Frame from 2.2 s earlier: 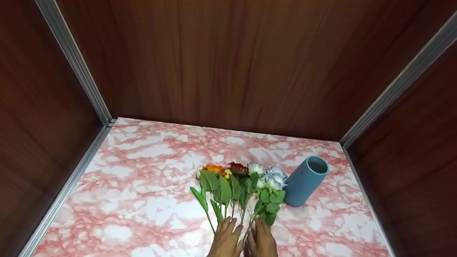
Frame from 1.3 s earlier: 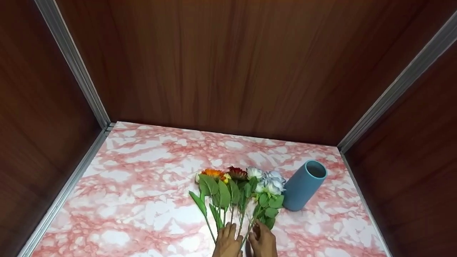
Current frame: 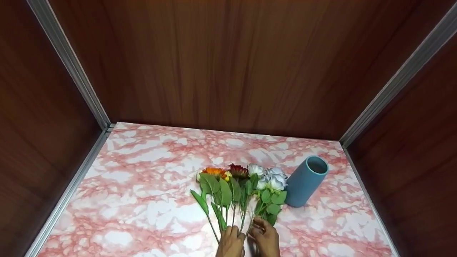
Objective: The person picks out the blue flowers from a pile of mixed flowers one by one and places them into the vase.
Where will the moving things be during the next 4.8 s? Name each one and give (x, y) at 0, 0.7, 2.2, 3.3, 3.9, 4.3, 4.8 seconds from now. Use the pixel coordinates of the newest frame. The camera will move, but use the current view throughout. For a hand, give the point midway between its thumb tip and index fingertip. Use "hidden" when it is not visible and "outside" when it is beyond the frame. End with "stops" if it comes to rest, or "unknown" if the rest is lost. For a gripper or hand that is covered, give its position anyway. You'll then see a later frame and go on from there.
pale blue rose with stem: (266, 198) (267, 196) (267, 194) (270, 191) (275, 188) (280, 185) (283, 183)
left hand: (245, 237) (246, 238) (251, 236) (255, 234) (258, 231) (262, 226) (265, 223)
right hand: (256, 219) (260, 216) (266, 205) (270, 201) (273, 198) (278, 195) (282, 193)

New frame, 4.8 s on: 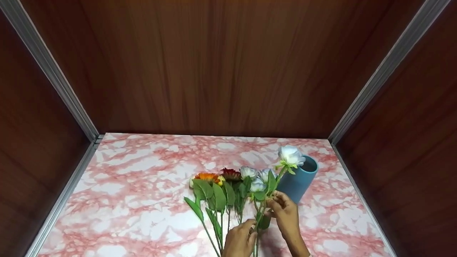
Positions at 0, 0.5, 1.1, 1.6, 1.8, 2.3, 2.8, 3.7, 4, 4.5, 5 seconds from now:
pale blue rose with stem: (275, 184) (277, 183) (281, 181) (284, 178) (286, 177) (293, 177) (306, 174) (327, 166) (336, 162) (348, 160) (359, 158)
left hand: (259, 225) (262, 222) (263, 221) (266, 220) (266, 221) (263, 221) (257, 223) (250, 226) (249, 226) (248, 228) (250, 231)
right hand: (274, 193) (276, 191) (280, 189) (283, 187) (284, 187) (291, 184) (302, 182) (321, 175) (328, 169) (338, 166) (348, 163)

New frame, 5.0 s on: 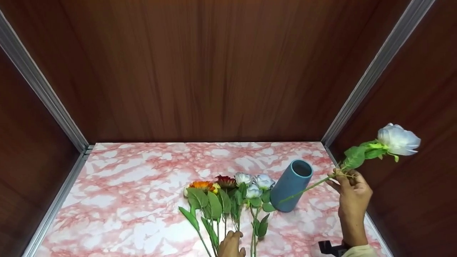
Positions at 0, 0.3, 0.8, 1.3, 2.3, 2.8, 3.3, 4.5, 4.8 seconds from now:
pale blue rose with stem: (352, 161) (354, 158) (359, 155) (370, 152) (395, 142) (390, 141) (375, 144) (339, 149) (335, 151)
right hand: (342, 167) (344, 165) (347, 162) (355, 160) (377, 147) (373, 147) (360, 150) (329, 158) (325, 160)

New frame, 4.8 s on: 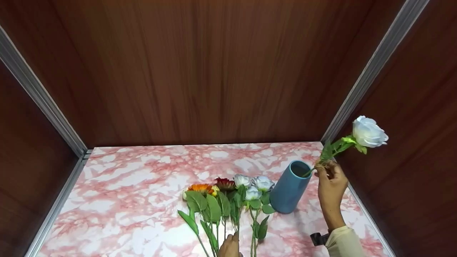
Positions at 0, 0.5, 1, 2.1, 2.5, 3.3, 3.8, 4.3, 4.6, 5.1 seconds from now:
pale blue rose with stem: (333, 151) (324, 155) (318, 156) (319, 165) (316, 173) stops
pale blue rose with stem: (238, 199) (238, 199) (239, 199) (240, 197) (242, 196) (245, 192) (247, 190) (249, 187) (252, 187) (254, 187)
left hand: (242, 241) (242, 241) (242, 241) (245, 237) (246, 235) (249, 231) (250, 230) stops
right hand: (323, 161) (315, 165) (308, 167) (309, 173) (312, 179) (308, 184) (302, 186) (296, 185) (292, 184) (280, 181)

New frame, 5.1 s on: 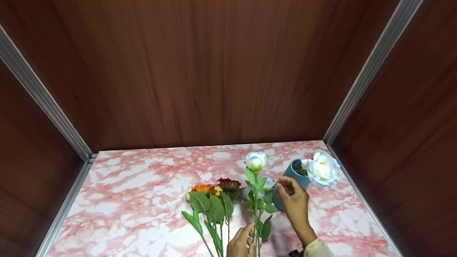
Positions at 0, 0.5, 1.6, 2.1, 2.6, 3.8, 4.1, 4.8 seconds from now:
pale blue rose with stem: (256, 186) (258, 186) (261, 190) (263, 190) (264, 185) (314, 155) (323, 152) (331, 138)
left hand: (257, 230) (257, 231) (262, 233) (264, 234) (264, 234) (266, 244) (268, 247) (267, 249)
right hand: (282, 179) (273, 179) (268, 179) (271, 177) (274, 173) (326, 142) (340, 137) (351, 123)

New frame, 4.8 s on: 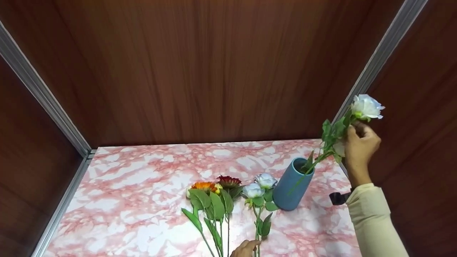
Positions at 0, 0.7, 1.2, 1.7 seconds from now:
pale blue rose with stem: (333, 137) (336, 132) (337, 126) (351, 119)
right hand: (354, 122) (354, 116) (357, 110) (375, 103)

